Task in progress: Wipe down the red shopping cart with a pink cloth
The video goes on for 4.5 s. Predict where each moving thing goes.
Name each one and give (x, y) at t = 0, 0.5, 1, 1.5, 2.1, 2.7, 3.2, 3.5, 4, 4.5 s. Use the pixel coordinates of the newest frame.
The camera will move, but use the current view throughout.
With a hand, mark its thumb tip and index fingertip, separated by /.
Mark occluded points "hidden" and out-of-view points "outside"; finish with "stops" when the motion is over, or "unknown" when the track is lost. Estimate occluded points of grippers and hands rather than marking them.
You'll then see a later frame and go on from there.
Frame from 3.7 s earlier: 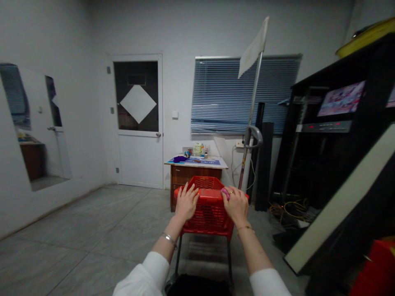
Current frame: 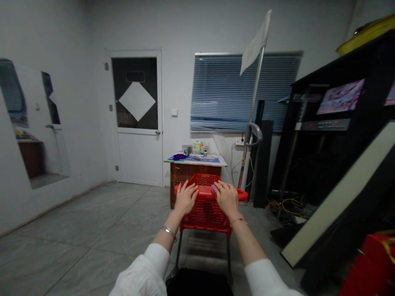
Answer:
pink cloth: (214, 189) (221, 190) (214, 188) (213, 187) (206, 189) (208, 188) (208, 190) (235, 192) (226, 191) (211, 192)
right hand: (214, 188)/(214, 183) (218, 189)/(219, 183) (212, 189)/(213, 183) (211, 187)/(212, 182) (207, 188)/(209, 181) (208, 189)/(210, 183) (209, 192)/(209, 185) (234, 191)/(233, 187) (226, 192)/(225, 186) (212, 192)/(211, 187)

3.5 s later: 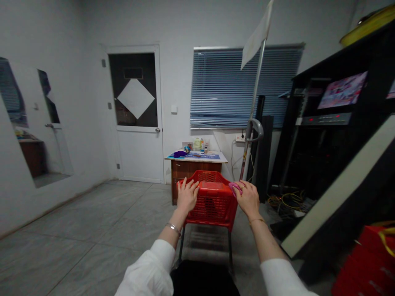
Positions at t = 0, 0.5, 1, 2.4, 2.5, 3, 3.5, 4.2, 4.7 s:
pink cloth: (235, 187) (226, 187) (212, 187) (210, 188) (221, 186) (212, 187) (225, 186) (222, 186) (232, 186)
right hand: (234, 186)/(233, 183) (226, 187)/(225, 182) (212, 187)/(211, 183) (209, 187)/(210, 183) (221, 186)/(221, 182) (211, 188)/(211, 182) (222, 186)/(222, 181) (220, 186)/(219, 180) (232, 186)/(230, 181)

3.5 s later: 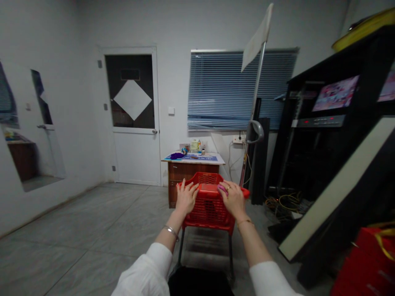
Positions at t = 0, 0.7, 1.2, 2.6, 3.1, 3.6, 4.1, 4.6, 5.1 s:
pink cloth: (222, 188) (219, 188) (230, 188) (231, 188) (216, 189) (201, 189) (220, 187) (236, 190) (211, 188)
right hand: (220, 189)/(219, 183) (217, 188)/(216, 182) (229, 188)/(227, 183) (228, 188)/(228, 184) (215, 190)/(214, 184) (201, 190)/(201, 184) (218, 186)/(217, 183) (235, 187)/(234, 185) (211, 189)/(210, 184)

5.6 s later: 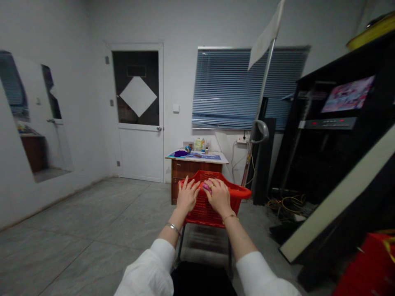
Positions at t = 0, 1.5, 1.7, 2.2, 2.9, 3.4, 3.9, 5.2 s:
pink cloth: (207, 187) (233, 189) (232, 189) (238, 189) (239, 190) (219, 188) (206, 186) (215, 187)
right hand: (207, 188)/(206, 182) (232, 189)/(230, 184) (230, 187)/(229, 184) (238, 188)/(235, 184) (239, 188)/(236, 184) (221, 188)/(218, 183) (207, 188)/(206, 182) (215, 187)/(214, 182)

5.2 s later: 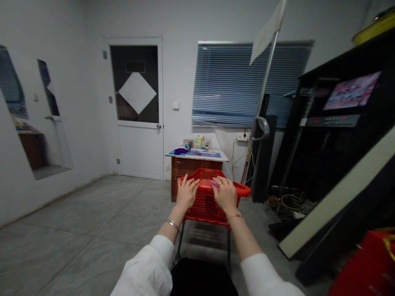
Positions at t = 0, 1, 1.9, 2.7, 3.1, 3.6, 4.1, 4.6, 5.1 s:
pink cloth: (215, 184) (227, 184) (232, 184) (215, 184) (237, 186) (216, 186) (211, 185) (216, 186) (234, 187)
right hand: (215, 184)/(214, 179) (228, 185)/(226, 180) (230, 182)/(230, 179) (214, 184)/(215, 178) (237, 185)/(236, 181) (217, 187)/(216, 181) (211, 186)/(211, 180) (216, 186)/(216, 180) (236, 187)/(234, 182)

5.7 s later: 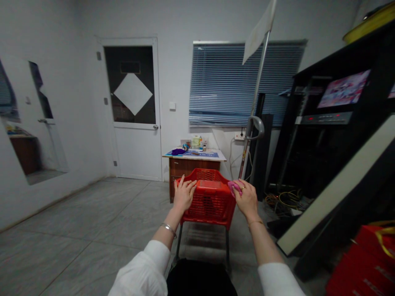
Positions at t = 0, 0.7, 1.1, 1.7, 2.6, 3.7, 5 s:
red shopping cart: (206, 201) (206, 201) (205, 201) (206, 201) (211, 205) (206, 206) (199, 214)
pink cloth: (234, 187) (215, 184) (223, 184) (215, 185) (219, 189) (235, 192) (250, 192)
left hand: (194, 187)/(197, 182) (194, 186)/(197, 181) (194, 187)/(196, 181) (194, 187)/(197, 181) (202, 188)/(203, 185) (209, 194)/(210, 187) (199, 201)/(198, 197)
right hand: (235, 188)/(233, 181) (216, 184)/(215, 179) (223, 185)/(223, 180) (214, 185)/(215, 179) (219, 187)/(220, 182) (233, 191)/(231, 188) (248, 192)/(250, 193)

